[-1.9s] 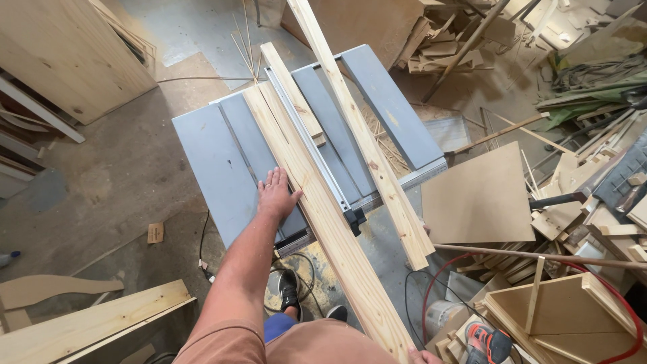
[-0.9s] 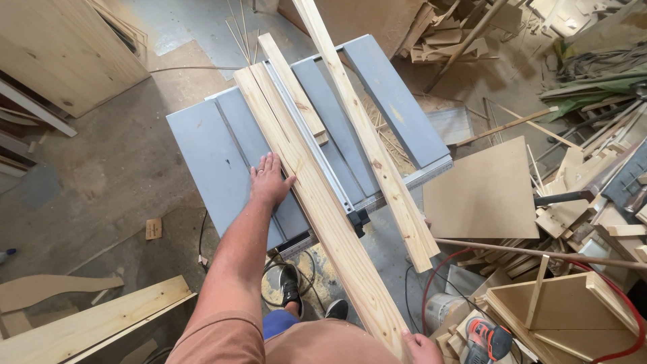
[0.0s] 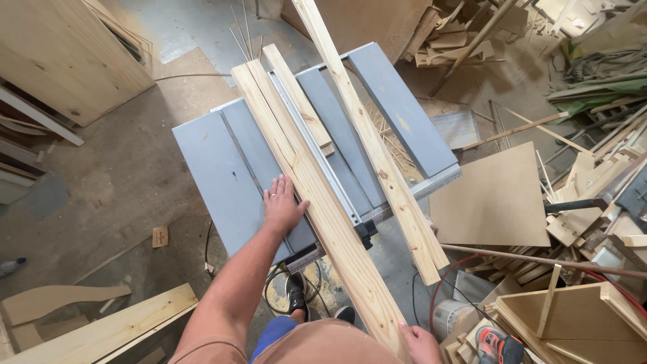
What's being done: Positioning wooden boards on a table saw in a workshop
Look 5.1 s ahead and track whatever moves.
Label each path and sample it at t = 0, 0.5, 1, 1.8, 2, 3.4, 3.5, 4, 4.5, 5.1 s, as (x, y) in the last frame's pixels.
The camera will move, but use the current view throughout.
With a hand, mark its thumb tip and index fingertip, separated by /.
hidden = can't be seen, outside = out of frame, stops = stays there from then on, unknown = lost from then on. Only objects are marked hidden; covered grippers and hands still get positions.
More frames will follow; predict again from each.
long pine board: (316, 198) (315, 194) (312, 187) (304, 171) (302, 167) (307, 175) (305, 171) (298, 159) (293, 152) (291, 144)
left hand: (307, 201)/(287, 176) (321, 224)/(298, 194) (324, 232)/(301, 199) (320, 222)/(297, 192) (317, 218)/(297, 191) (322, 222)/(297, 191) (322, 220)/(297, 190) (319, 214)/(294, 185) (313, 206)/(289, 177) (312, 203)/(289, 174)
right hand: (401, 321)/(413, 343) (398, 314)/(412, 334) (391, 301)/(406, 320) (379, 279)/(394, 298) (377, 275)/(391, 295) (363, 251)/(380, 255) (362, 250)/(380, 253) (360, 244)/(379, 246) (380, 296)/(402, 283) (407, 319)/(413, 330)

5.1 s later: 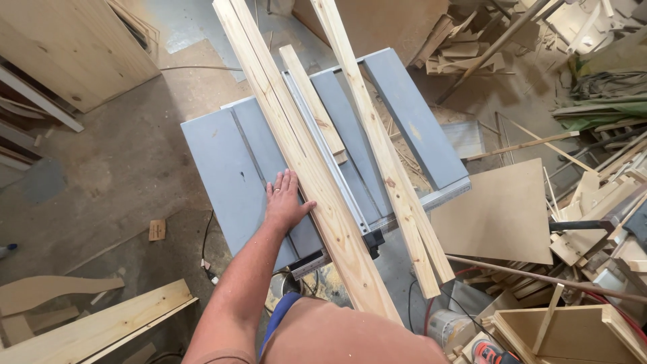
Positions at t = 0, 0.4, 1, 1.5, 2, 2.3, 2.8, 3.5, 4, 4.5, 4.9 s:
long pine board: (297, 144) (291, 135) (287, 126) (286, 123) (283, 122) (282, 119) (280, 116) (277, 111) (275, 108) (274, 106) (273, 103)
left hand: (316, 204)/(293, 174) (310, 196)/(288, 166) (305, 186)/(284, 157) (300, 180)/(282, 155) (309, 198)/(289, 172) (308, 196)/(289, 170) (304, 189)/(285, 165) (301, 183)/(282, 159) (299, 178)/(280, 155) (297, 175)/(279, 152) (297, 173)/(279, 151)
right hand: (405, 327)/(410, 339) (396, 320)/(398, 343) (390, 306)/(400, 330) (385, 299)/(395, 321) (381, 292)/(391, 315) (379, 288)/(390, 310) (376, 283)/(387, 304) (372, 276)/(381, 297) (370, 272)/(378, 292) (370, 269)/(378, 287) (369, 266)/(371, 282)

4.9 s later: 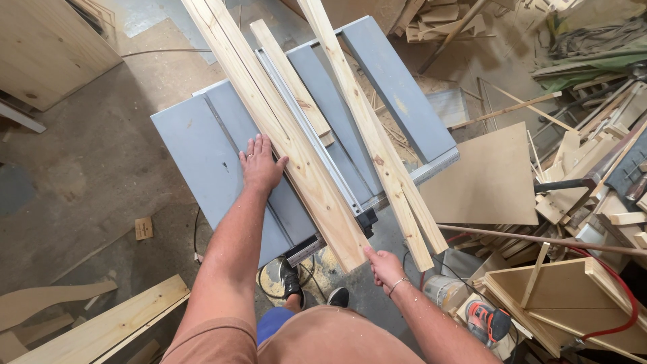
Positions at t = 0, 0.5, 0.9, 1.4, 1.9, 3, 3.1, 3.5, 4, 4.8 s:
long pine board: (254, 86) (253, 84) (253, 83) (252, 78) (252, 82) (250, 77) (247, 75) (241, 69) (235, 61) (249, 71)
left hand: (287, 159)/(265, 138) (285, 154)/(263, 135) (287, 161)/(269, 142) (308, 192)/(290, 173) (338, 235)/(318, 204) (339, 246)/(314, 199) (338, 244)/(314, 198) (338, 244)/(312, 196) (332, 235)/(307, 189) (321, 217)/(308, 193)
right hand: (368, 247)/(371, 262) (364, 245)/(368, 259) (362, 242)/(366, 254) (359, 234)/(367, 250) (357, 230)/(360, 244) (349, 244)/(353, 234) (350, 239)/(350, 233) (355, 228)/(343, 205) (345, 214)/(337, 199) (337, 193)/(329, 185)

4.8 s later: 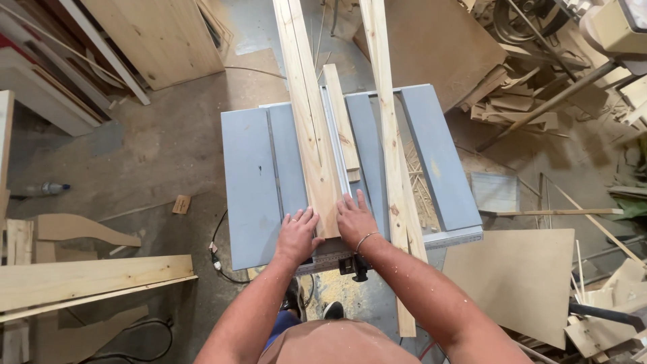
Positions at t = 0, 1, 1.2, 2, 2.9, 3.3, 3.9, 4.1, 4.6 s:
long pine board: (304, 96) (301, 89) (300, 87) (299, 83) (299, 77) (298, 74) stops
left hand: (323, 241)/(318, 215) (320, 231)/(315, 205) (320, 229)/(315, 203) (320, 221)/(314, 195) (318, 211)/(312, 185) (317, 206)/(312, 181) (316, 201)/(312, 177) (316, 198)/(312, 175) (316, 194)/(312, 171)
right hand: (343, 223)/(340, 214) (340, 212)/(338, 206) (341, 210)/(337, 202) (339, 201)/(336, 195) (337, 189)/(335, 184) (337, 184)/(333, 178) (336, 179)/(333, 173) (336, 177)/(333, 172) (332, 175)/(332, 169)

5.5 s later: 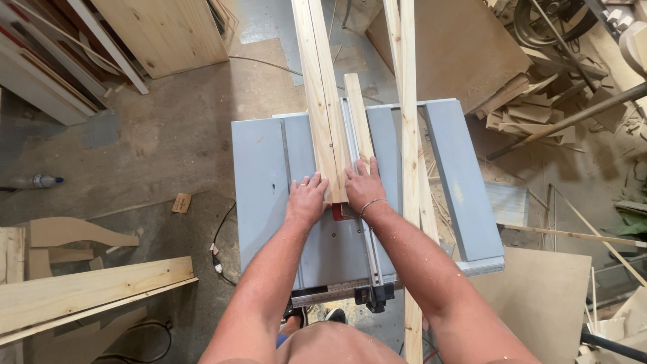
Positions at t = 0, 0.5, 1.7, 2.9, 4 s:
long pine board: (318, 76) (316, 70) (306, 57) (300, 85) (267, 154)
narrow pine strip: hidden hidden (323, 57) (321, 85) (291, 182)
left hand: (330, 206)/(326, 181) (328, 199)/(325, 175) (324, 174)/(322, 151) (317, 134)/(316, 123) (254, 227)/(267, 218)
right hand: (348, 188)/(348, 180) (347, 182)/(347, 173) (341, 148)/(343, 143) (340, 116)/(345, 113) (301, 274)/(297, 268)

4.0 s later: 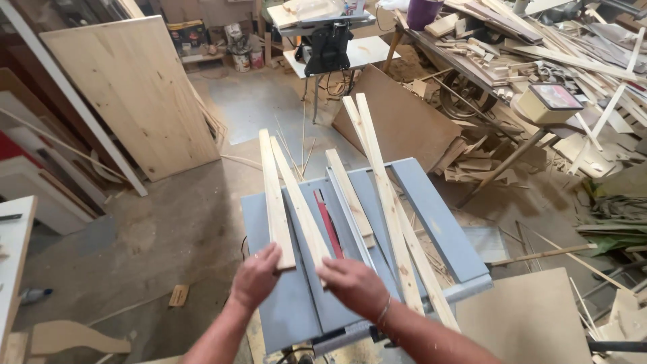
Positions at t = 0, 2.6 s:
long pine board: (274, 197) (280, 256)
narrow pine strip: (299, 205) (393, 222)
left hand: (270, 261)/(280, 251) outside
right hand: (320, 282)/(316, 274) (407, 353)/(425, 324)

